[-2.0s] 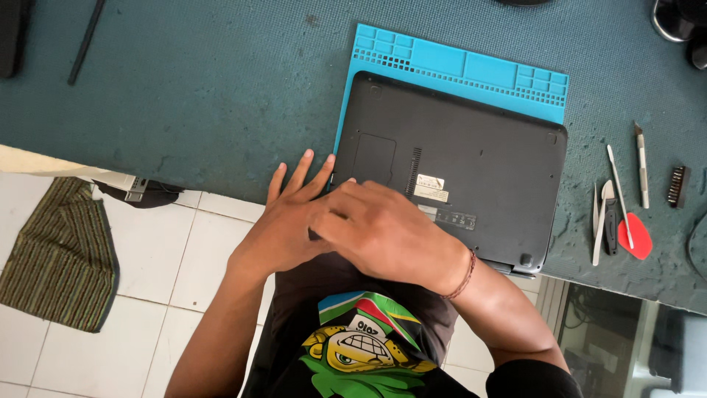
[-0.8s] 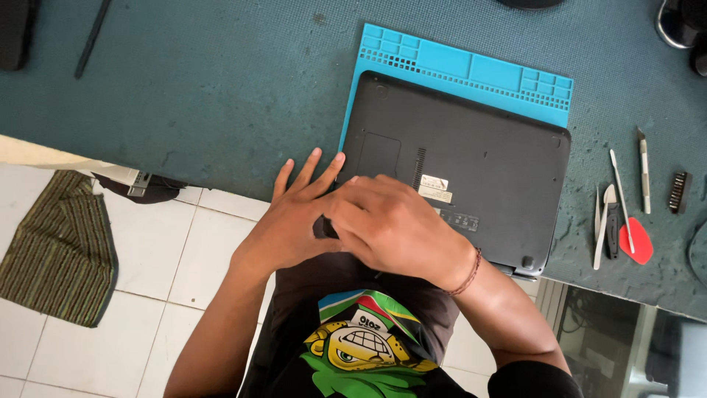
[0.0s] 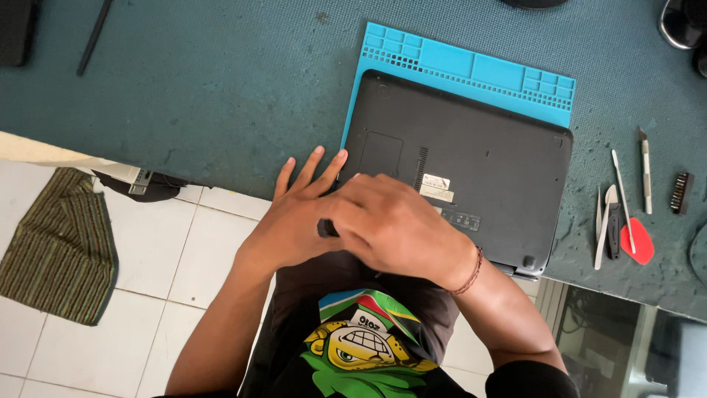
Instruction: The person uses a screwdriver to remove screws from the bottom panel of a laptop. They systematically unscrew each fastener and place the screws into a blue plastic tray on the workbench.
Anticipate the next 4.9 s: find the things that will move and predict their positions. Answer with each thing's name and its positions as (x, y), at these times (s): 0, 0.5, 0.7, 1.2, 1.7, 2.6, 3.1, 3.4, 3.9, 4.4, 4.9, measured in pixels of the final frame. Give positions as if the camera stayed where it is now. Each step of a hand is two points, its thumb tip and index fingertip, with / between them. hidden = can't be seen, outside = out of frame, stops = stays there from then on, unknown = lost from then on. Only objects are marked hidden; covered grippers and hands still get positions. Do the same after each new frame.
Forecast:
right hand: (333, 221)/(338, 225) (340, 219)/(332, 225) (334, 212)/(345, 212) (336, 220)/(340, 226) (338, 225)/(338, 225) (336, 219)/(347, 214) (336, 215)/(349, 223) (340, 214)/(351, 214) (342, 221)/(342, 228) (334, 221)/(343, 214) (344, 221)/(347, 212)

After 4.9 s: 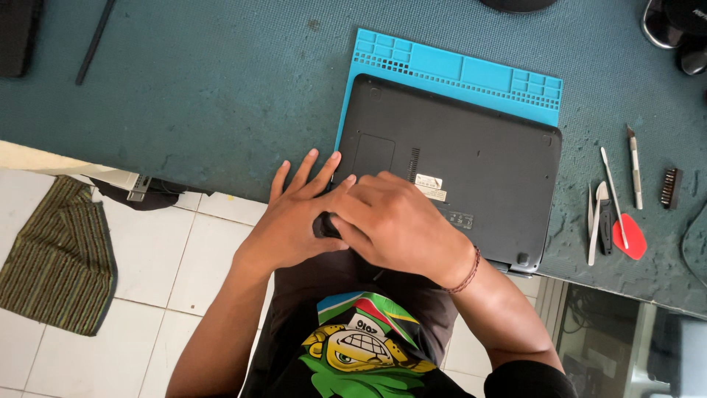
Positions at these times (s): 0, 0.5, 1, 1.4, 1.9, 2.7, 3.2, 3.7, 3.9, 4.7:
black precision screwdriver: hidden hidden (431, 199) (474, 223) (474, 228) (480, 232) (470, 231) (448, 179) (430, 164) (408, 159)
left hand: (345, 247)/(350, 185) (350, 243)/(354, 183) (354, 254)/(354, 179) (415, 236)/(412, 210) (433, 221)/(437, 218) (460, 237)/(466, 237) (451, 237)/(458, 239) (401, 216)/(394, 163) (393, 210)/(390, 163) (389, 205)/(387, 171)
right hand: (337, 219)/(340, 210) (333, 225)/(335, 212) (437, 187)/(443, 187) (499, 215)/(498, 217) (493, 214)/(487, 224) (497, 218)/(490, 227) (473, 223)/(478, 227) (439, 170)/(454, 174) (416, 157)/(431, 160) (393, 149)/(416, 160)

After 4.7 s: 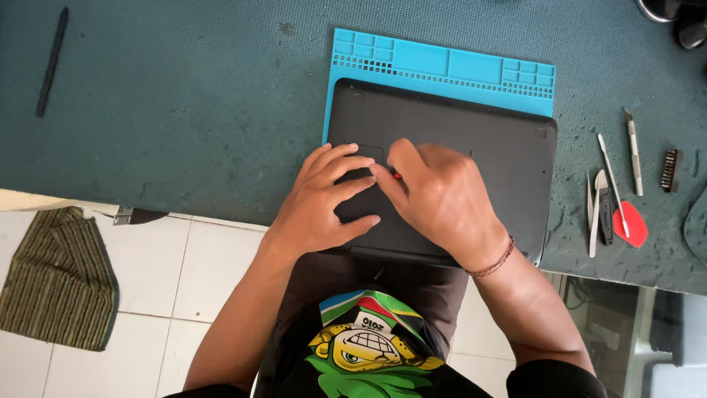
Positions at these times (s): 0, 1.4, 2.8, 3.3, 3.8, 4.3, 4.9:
right hand: (378, 164)/(403, 175) (386, 173)/(394, 165) (385, 186)/(385, 172) (389, 171)/(395, 164) (385, 174)/(383, 166) (394, 186)/(386, 175) (391, 170)/(394, 159)

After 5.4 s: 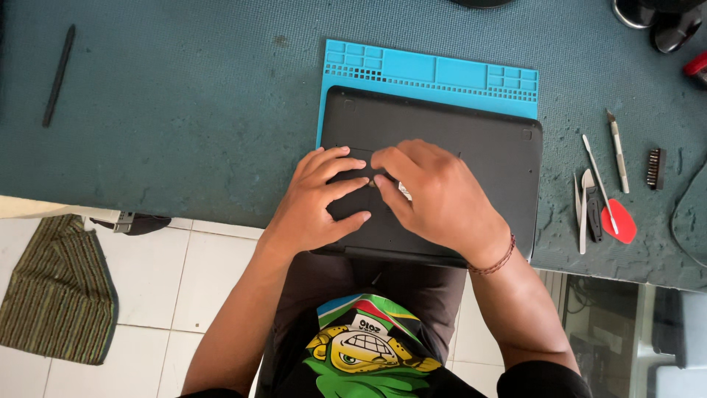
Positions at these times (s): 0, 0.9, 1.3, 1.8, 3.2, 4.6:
black precision screwdriver: (379, 177) (449, 199) (447, 202) (445, 203) (438, 152) (357, 59)
left hand: (368, 215)/(367, 183) (393, 222)/(392, 199) (396, 208)/(395, 205) (403, 208)/(405, 205) (348, 135)/(350, 78) (341, 124)/(345, 92)
right hand: (374, 176)/(379, 169) (469, 184)/(469, 189) (461, 192)/(465, 193) (460, 193)/(463, 196) (443, 140)/(460, 142) (343, 51)/(363, 50)

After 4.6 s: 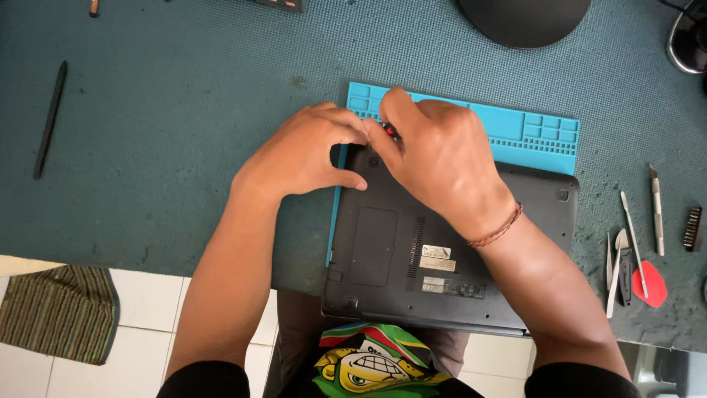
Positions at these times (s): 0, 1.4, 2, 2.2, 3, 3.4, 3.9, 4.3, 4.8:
black precision screwdriver: (390, 132) (377, 141) (385, 143) hidden hidden hidden (376, 143) stops
right hand: (373, 120)/(398, 124) (380, 141)/(384, 151) (361, 140)/(391, 137) (383, 138)/(383, 135) (370, 132)/(388, 132) (378, 134)/(395, 140) (381, 131)/(391, 132) (392, 135)/(390, 147) (390, 140)/(373, 146)

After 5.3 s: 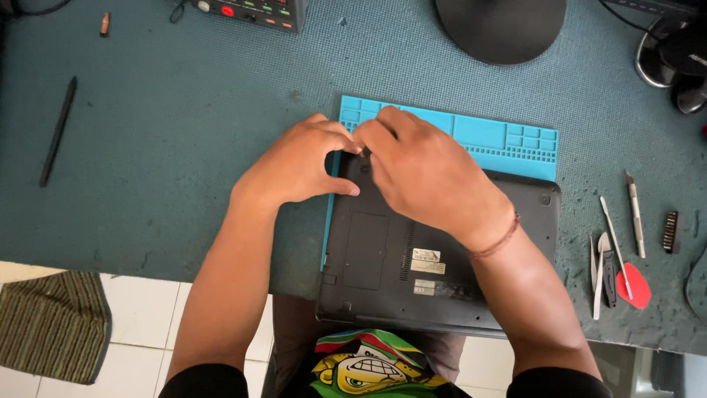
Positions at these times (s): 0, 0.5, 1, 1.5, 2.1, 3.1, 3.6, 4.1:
black precision screwdriver: (367, 151) (375, 144) (369, 147) (364, 150) (368, 147) (370, 144) (375, 146) (379, 140)
right hand: (386, 149)/(372, 150) (366, 148)/(376, 133) (371, 136)/(376, 142) (382, 143)/(369, 148) (373, 148)/(367, 141) (369, 131)/(383, 131) (393, 151)/(373, 140) (370, 142)/(378, 134)

